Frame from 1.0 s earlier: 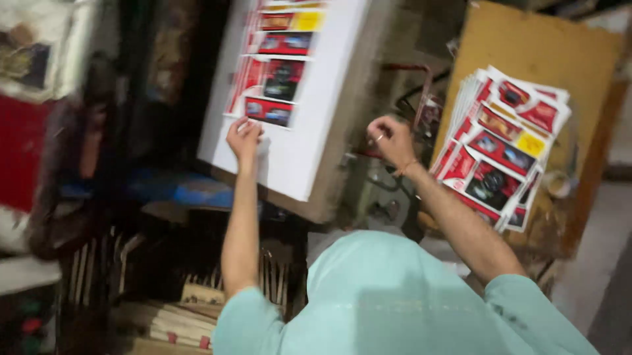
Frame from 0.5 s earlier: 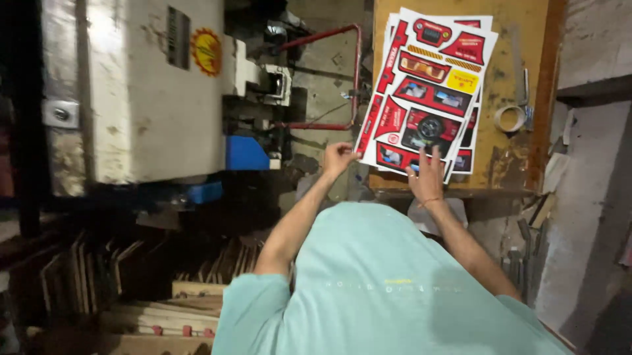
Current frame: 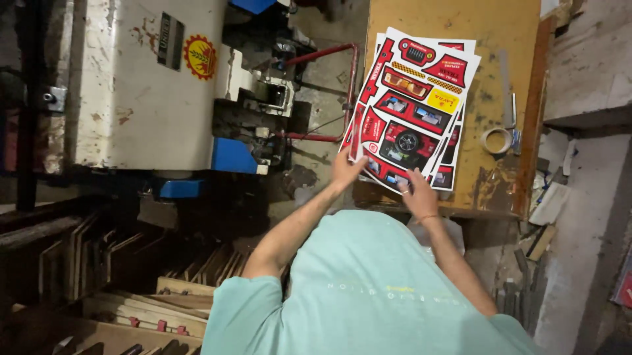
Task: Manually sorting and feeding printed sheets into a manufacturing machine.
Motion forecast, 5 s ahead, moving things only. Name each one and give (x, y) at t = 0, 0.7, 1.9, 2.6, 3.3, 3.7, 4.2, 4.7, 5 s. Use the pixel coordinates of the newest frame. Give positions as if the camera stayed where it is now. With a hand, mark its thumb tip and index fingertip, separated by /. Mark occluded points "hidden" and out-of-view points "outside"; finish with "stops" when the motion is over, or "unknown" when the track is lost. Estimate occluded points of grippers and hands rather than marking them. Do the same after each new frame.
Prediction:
red printed sticker sheet: (411, 110) (220, 37) hidden hidden hidden hidden hidden hidden hidden
red printed sticker sheet: hidden (370, 99) (399, 102) (397, 115) (217, 37) (215, 39) hidden hidden hidden
red printed sticker sheet: hidden hidden hidden hidden (385, 102) (385, 102) (385, 102) (414, 111) (410, 112)
left hand: (366, 158)/(362, 147) (220, 119)/(216, 114) (336, 161)/(331, 151) (364, 150)/(361, 140) (203, 108)/(199, 109) (206, 109)/(203, 113) (237, 132)/(235, 121) (345, 160)/(344, 150) (369, 161)/(361, 146)
right hand: (400, 184)/(409, 169) (280, 102)/(281, 79) (357, 173)/(364, 156) (416, 177)/(431, 163) (272, 97)/(278, 81) (269, 93)/(268, 83) (306, 155)/(307, 149) (383, 193)/(402, 167) (393, 187)/(407, 168)

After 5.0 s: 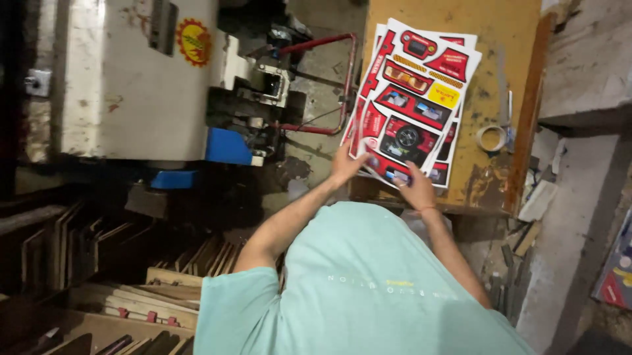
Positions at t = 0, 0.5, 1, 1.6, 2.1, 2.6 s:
red printed sticker sheet: (413, 105) (273, 47) (205, 24) (100, 20) hidden hidden
red printed sticker sheet: hidden (420, 106) (420, 106) (420, 106) (408, 101) (395, 105)
left hand: (370, 154)/(361, 139) (243, 112)/(238, 99) (196, 90)/(187, 92) (203, 121)/(199, 109) (332, 155)/(326, 149) (353, 143)/(350, 130)
right hand: (394, 181)/(407, 161) (327, 126)/(330, 104) (268, 80)/(270, 66) (284, 145)/(287, 144) (371, 183)/(395, 159) (403, 168)/(412, 156)

